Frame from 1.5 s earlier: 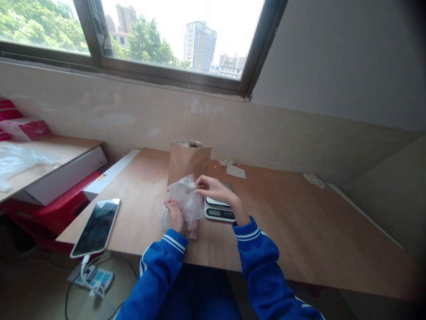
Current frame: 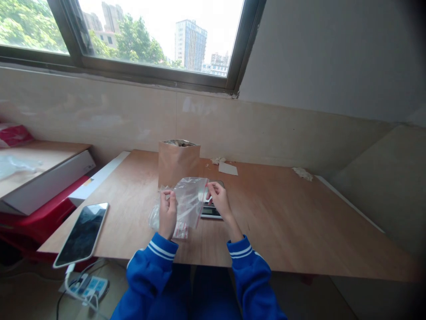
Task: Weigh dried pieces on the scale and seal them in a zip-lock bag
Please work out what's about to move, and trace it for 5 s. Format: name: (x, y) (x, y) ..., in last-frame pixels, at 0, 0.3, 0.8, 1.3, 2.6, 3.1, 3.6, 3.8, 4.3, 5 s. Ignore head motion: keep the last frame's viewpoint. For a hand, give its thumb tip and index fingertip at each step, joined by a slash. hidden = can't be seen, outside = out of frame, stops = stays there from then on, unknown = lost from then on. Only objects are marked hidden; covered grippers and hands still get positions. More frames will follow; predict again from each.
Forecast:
clear zip-lock bag: (187, 201) (190, 213) stops
left hand: (173, 194)/(172, 197) (161, 198)/(156, 189) (183, 205)/(183, 194) (183, 205)/(182, 194) (183, 146)/(181, 149) (186, 151)/(183, 152) (186, 149)/(183, 151) (188, 146)/(181, 152) (188, 144)/(182, 147) (186, 139)/(181, 140)
right hand: (209, 183)/(206, 187) (229, 203)/(222, 203) (222, 211)/(216, 215) (237, 209)/(227, 205) (246, 203)/(240, 202) stops

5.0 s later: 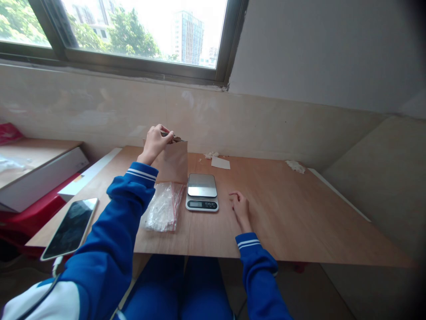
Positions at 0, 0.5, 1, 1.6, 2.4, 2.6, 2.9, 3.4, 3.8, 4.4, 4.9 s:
handful of dried brown slices: (166, 135) (188, 150) (210, 186) (210, 186) (206, 184) stops
left hand: (172, 133)/(169, 134) (194, 146)/(191, 149) (213, 178)/(212, 186) (217, 181)/(213, 185) (204, 177)/(202, 176) (199, 165)/(200, 163) (175, 136)/(176, 137) (174, 148)/(176, 147) (172, 152)/(170, 150) (166, 133)/(164, 133) (195, 174)/(201, 170)
right hand: (235, 196)/(230, 196) (235, 195)/(230, 193) (207, 197)/(214, 185) (208, 194)/(213, 187) (211, 190)/(214, 186) (217, 189)/(218, 187) (220, 190)/(219, 189) (222, 191)/(220, 189) stops

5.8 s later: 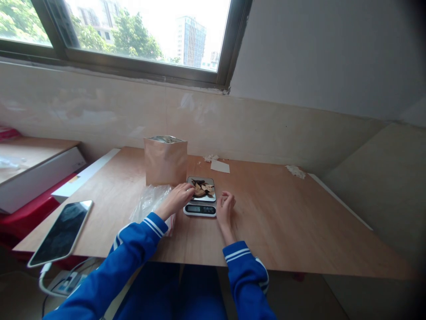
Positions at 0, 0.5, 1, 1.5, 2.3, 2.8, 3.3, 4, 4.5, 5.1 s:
clear zip-lock bag: (154, 201) (154, 201) (162, 203) (185, 195) (172, 196) (173, 193) (174, 192) (168, 191) stops
handful of dried brown slices: (206, 188) (206, 188) (206, 188) (206, 188) (206, 188) (205, 188) (194, 182) (177, 205) stops
small handful of dried brown slices: (199, 192) (199, 192) (199, 192) (199, 192) (199, 192) (199, 192) (198, 191) (197, 189) (193, 185) (176, 194)
left hand: (193, 194)/(197, 194) (163, 208)/(166, 205) (171, 209)/(168, 213) (188, 208)/(186, 214) (171, 184)/(168, 194) (172, 190)/(173, 201) (174, 192)/(177, 197) (165, 192)/(172, 182) stops
right hand: (222, 197)/(223, 194) (222, 198)/(223, 194) (224, 199)/(225, 195) (190, 205)/(191, 205) (211, 193)/(210, 183) (211, 194)/(209, 186) (189, 185)/(195, 176) (197, 193)/(194, 186) (196, 188)/(195, 188) (175, 191)/(177, 192)

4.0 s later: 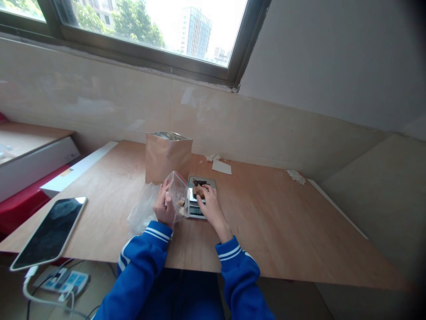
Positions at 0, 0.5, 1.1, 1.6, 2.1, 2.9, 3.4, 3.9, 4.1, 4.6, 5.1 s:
clear zip-lock bag: (177, 197) (177, 198) (175, 197) (178, 200) (178, 199) (173, 199) (177, 199) (199, 214) (202, 216) (210, 219) (213, 219)
handful of dried brown slices: (182, 210) (182, 210) (182, 210) (182, 211) (182, 211) (180, 206) (178, 203) (206, 214) (209, 217) (217, 221) (216, 222)
small handful of dried brown slices: (199, 190) (196, 186) (178, 194) (178, 203) (178, 203) (177, 201) (176, 199) (201, 213) (204, 216) (210, 220) (208, 221)
left hand: (167, 193)/(174, 182) (168, 193)/(174, 182) (168, 194)/(175, 183) (167, 193)/(174, 183) (168, 193)/(173, 183) (171, 199)/(175, 184) (165, 200)/(174, 202) (179, 193)/(181, 191) (183, 195)/(185, 197) (192, 203)/(192, 206) (192, 203)/(195, 204)
right hand: (199, 194)/(196, 187) (200, 190)/(198, 189) (177, 192)/(180, 193) (204, 187)/(201, 179) (205, 187)/(205, 186) (173, 187)/(170, 191) (179, 206)/(187, 192) (217, 198)/(206, 198) (220, 200)/(209, 202) (234, 203)/(226, 213) (214, 198)/(223, 210)

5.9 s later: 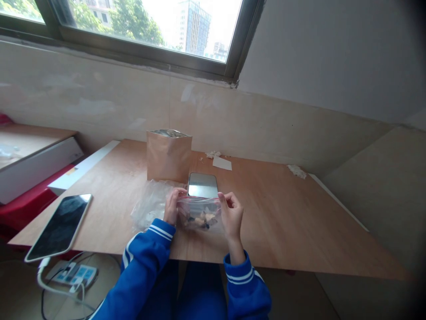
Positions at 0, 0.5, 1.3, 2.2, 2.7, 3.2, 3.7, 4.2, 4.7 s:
left hand: (177, 190)/(184, 193) (192, 197)/(191, 197) (190, 196)/(189, 198) (190, 196)/(190, 198) (189, 196)/(188, 198) (186, 194)/(186, 199) (186, 195)/(185, 198) (190, 199)/(189, 198) (189, 199)/(188, 198)
right hand: (220, 193)/(221, 205) (229, 202)/(225, 207) (231, 203)/(227, 204) (232, 203)/(229, 205) (232, 204)/(228, 206) (230, 204)/(226, 205) (230, 204)/(226, 206) (225, 205)/(223, 204) (226, 204)/(224, 204)

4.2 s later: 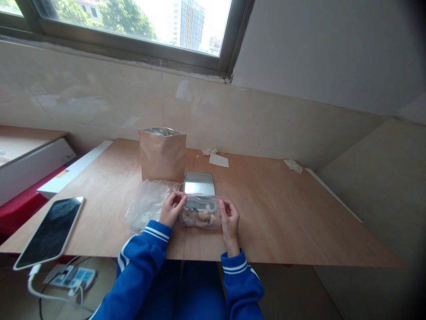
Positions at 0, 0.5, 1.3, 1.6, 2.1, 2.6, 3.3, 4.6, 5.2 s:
clear zip-lock bag: (201, 212) (201, 212) (201, 213) (201, 214) (201, 214) (200, 215) (199, 217) (194, 218) (194, 216)
handful of dried brown slices: (203, 217) (203, 217) (204, 218) (203, 218) (203, 219) (203, 219) (202, 221) (196, 224) (198, 222)
small handful of dried brown slices: (193, 216) (193, 216) (193, 216) (193, 217) (193, 217) (193, 217) (192, 219) (187, 222) (187, 219)
left hand: (186, 198)/(185, 197) (185, 198)/(184, 197) (188, 200)/(187, 200) (188, 200)/(187, 201) (191, 202)/(191, 201) (191, 202)/(191, 202) (194, 205)/(194, 204) (193, 204)/(193, 203) (191, 202)/(193, 202)
right hand: (221, 203)/(219, 202) (222, 202)/(221, 201) (217, 203)/(216, 203) (218, 203)/(217, 203) (214, 204)/(214, 203) (214, 205)/(214, 206) (209, 206)/(208, 207) (194, 205)/(194, 206) (197, 202)/(194, 207)

